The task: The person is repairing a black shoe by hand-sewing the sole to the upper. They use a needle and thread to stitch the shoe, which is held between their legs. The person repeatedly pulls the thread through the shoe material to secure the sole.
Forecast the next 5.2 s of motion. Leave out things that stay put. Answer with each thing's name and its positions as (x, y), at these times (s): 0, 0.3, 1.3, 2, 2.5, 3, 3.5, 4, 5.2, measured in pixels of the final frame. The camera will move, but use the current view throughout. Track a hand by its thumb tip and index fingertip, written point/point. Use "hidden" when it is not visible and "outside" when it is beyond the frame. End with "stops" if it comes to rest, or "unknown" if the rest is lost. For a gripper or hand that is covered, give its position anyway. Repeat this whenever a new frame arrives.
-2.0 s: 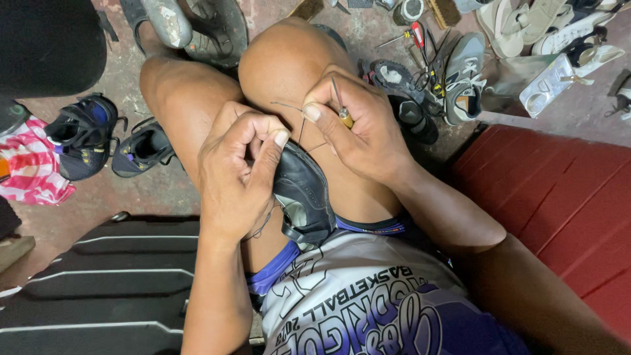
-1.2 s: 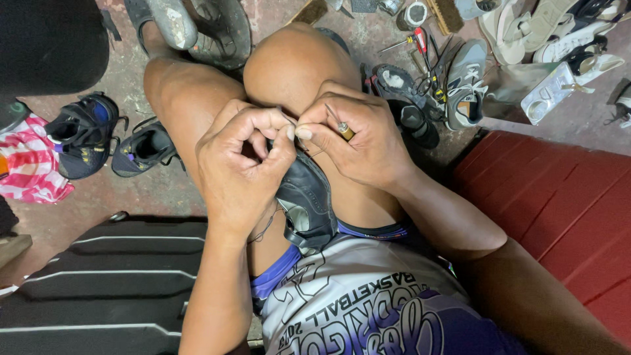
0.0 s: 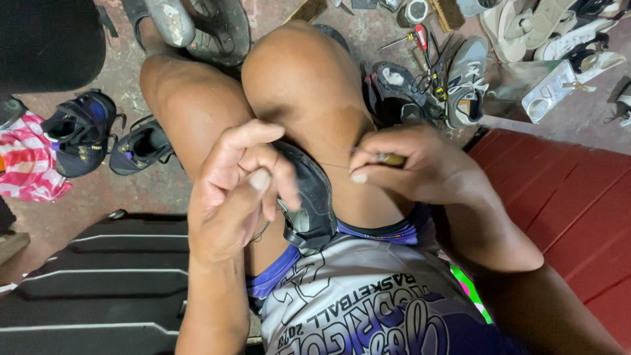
wooden-handled sewing awl: (385, 158) (358, 153) hidden (360, 132) (399, 133) (334, 156) (331, 142) (351, 154) hidden
black sewing thread: (333, 166) (327, 167) (310, 170) (318, 133) (330, 133) (260, 239) (258, 230) (326, 134) (222, 219)
left hand: (275, 178)/(277, 127) (332, 181)/(296, 105) (324, 172)/(260, 93) (287, 203)/(272, 194) (265, 210)/(255, 209) (280, 205)/(265, 231) (198, 261)/(202, 286) (277, 205)/(263, 204) (281, 206)/(275, 213)
right hand: (353, 177)/(354, 170) (324, 172)/(328, 160) (346, 146)/(333, 121) (337, 152)/(337, 105) (382, 150)/(384, 104) (301, 198)/(293, 138) (294, 177)/(291, 134) (334, 193)/(316, 105) (290, 191)/(288, 134)

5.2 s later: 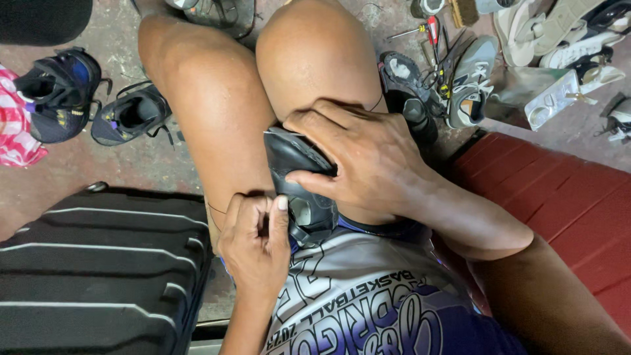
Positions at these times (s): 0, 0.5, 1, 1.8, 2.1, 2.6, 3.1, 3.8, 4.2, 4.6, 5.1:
black leather strap shoe: (299, 182) (302, 190) (305, 188) (320, 202) (326, 206) (326, 212) (326, 213) (328, 203) (332, 202) (327, 202) (322, 195)
wooden-handled sewing awl: hidden hidden (330, 81) (396, 180) hidden hidden hidden hidden (389, 161) (353, 169) (356, 168)
black sewing thread: (217, 210) (216, 215) (309, 121) (322, 98) stops
left hand: (279, 199)/(273, 206) (282, 199)/(268, 222) (272, 210)/(264, 232) (307, 184)/(302, 150) (307, 196)/(302, 167) (305, 209)/(299, 173) (316, 205)/(309, 175) (328, 194)/(312, 162) (331, 192)/(323, 162) (333, 187)/(326, 156) (325, 179)/(326, 144)
right hand: (293, 185)/(296, 124) (293, 137)/(308, 153) (315, 96)/(326, 121) (360, 173)/(341, 158) (357, 195)/(333, 176) (361, 203)/(337, 189) (374, 211)/(347, 186) (370, 176)/(340, 169) (368, 176)/(340, 170) (366, 172)/(337, 165) (387, 161)/(343, 156)

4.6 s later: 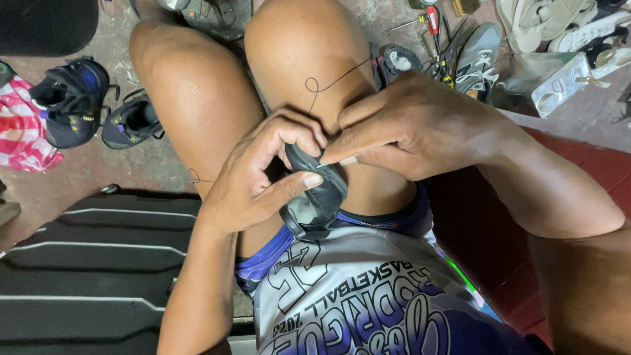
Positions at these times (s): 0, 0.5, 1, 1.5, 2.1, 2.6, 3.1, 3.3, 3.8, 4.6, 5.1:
black leather strap shoe: (317, 193) (313, 187) (312, 187) (308, 186) (292, 161) (295, 154) (309, 160) (313, 157) (313, 156) (308, 160) (313, 162)
wooden-handled sewing awl: (340, 160) (344, 159) (347, 157) (351, 156) (379, 168) (354, 153) (408, 142) (418, 134) (413, 132) (402, 141) (377, 144)
black sewing thread: (315, 89) (315, 89) (315, 89) (315, 89) (193, 206) (204, 198) (178, 226) (224, 219) (234, 177) (200, 210) (199, 204)
left hand: (322, 178)/(313, 147) (314, 171)/(313, 136) (321, 165)/(315, 137) (272, 193)/(251, 171) (272, 179)/(281, 168) (286, 169)/(295, 155) (266, 194)/(249, 168) (196, 218)/(193, 213) (214, 203)/(185, 174) (280, 184)/(295, 176) (300, 178)/(318, 167)
right hand: (354, 163)/(324, 155) (374, 150)/(329, 146) (362, 157)/(329, 139) (355, 160)/(345, 150) (362, 167)/(349, 157) (368, 155)/(353, 144) (385, 141)/(377, 130) (389, 135)/(386, 127) (392, 133)/(384, 126) (381, 146)/(373, 136) (382, 148)/(372, 138)

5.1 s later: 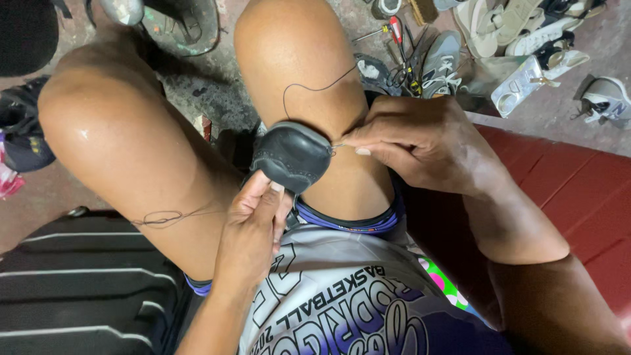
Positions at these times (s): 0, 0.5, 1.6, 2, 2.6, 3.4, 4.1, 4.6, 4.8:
black leather strap shoe: (289, 166) (284, 165) (279, 167) (278, 170) (274, 167) (279, 160) (289, 159) stops
wooden-handled sewing awl: (351, 144) (343, 156) hidden hidden hidden hidden (348, 141) (348, 140) (341, 144)
black sewing thread: (173, 216) (176, 220) (179, 210) (178, 215) (175, 213) (182, 215) (193, 211) (307, 86) (305, 93)
left hand: (277, 183)/(295, 171) (286, 182)/(304, 175) (289, 189)/(308, 184) (284, 189)/(302, 187) (286, 188)/(304, 183) (268, 182)/(280, 187) (278, 195)/(289, 178) (243, 182)/(235, 168) (297, 182)/(255, 140)
right hand: (356, 148)/(345, 138) (364, 153)/(354, 150) (370, 184)/(347, 173) (374, 178)/(347, 175) (353, 173)/(334, 173) (346, 164)/(342, 149) (336, 155)/(379, 136) (338, 156)/(384, 135) (332, 158)/(379, 138)

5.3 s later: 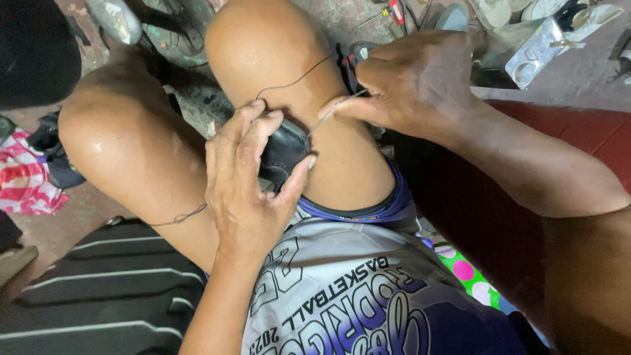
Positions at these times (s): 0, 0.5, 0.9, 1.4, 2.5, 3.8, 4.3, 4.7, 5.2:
black leather strap shoe: (282, 154) (289, 164) (291, 161) (295, 157) (293, 158) hidden (251, 146) (237, 160) (233, 153)
wooden-handled sewing awl: (359, 94) (352, 105) (347, 114) (339, 127) (348, 125) (370, 133) (383, 139) (368, 136) (349, 132)
black sewing thread: (325, 116) (326, 144) (274, 78) (325, 130) (299, 68) (329, 144) (188, 182) (168, 194) (322, 127)
left hand: (307, 159)/(270, 114) (327, 163)/(296, 128) (334, 132)/(322, 123) (317, 143)/(302, 122) (303, 141)/(295, 126) (284, 151)/(270, 108) (350, 156)/(330, 71) (351, 161)/(312, 82) (340, 149)/(276, 65)
right hand: (333, 130)/(385, 97) (344, 128)/(390, 112) (344, 130)/(383, 118) (347, 130)/(391, 118) (315, 160)/(309, 118) (349, 159)/(354, 156) (343, 145)/(343, 130) unknown

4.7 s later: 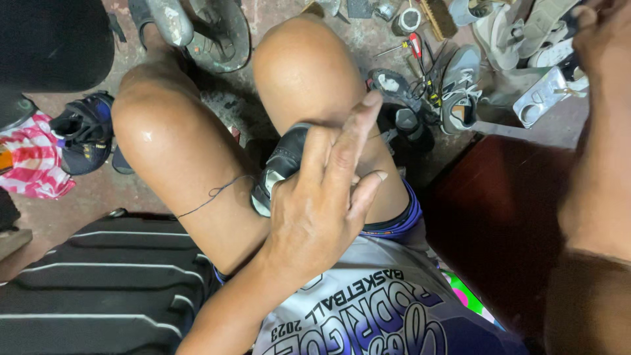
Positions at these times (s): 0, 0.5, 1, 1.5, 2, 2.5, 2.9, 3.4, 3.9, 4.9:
black leather strap shoe: (279, 168) (275, 160) (288, 170) (291, 168) (288, 161) (301, 153) (292, 157) (289, 155) (281, 156) (287, 148)
wooden-handled sewing awl: (393, 157) (376, 151) (359, 146) (359, 131) (348, 135) (310, 122) (297, 123) (308, 121) (325, 161) hidden
black sewing thread: (214, 192) (353, 145) (183, 224) (233, 201) (193, 213) (206, 200) (194, 196) (205, 199) (203, 198) (316, 127)
left hand: (379, 179)/(364, 107) (370, 167)/(329, 87) (272, 193)/(250, 163) (156, 243)/(151, 278) (270, 177)/(254, 168) (270, 170)/(266, 192) (254, 186)/(243, 206) (277, 176)/(268, 194) (289, 179)/(269, 206) (321, 155)/(279, 94)

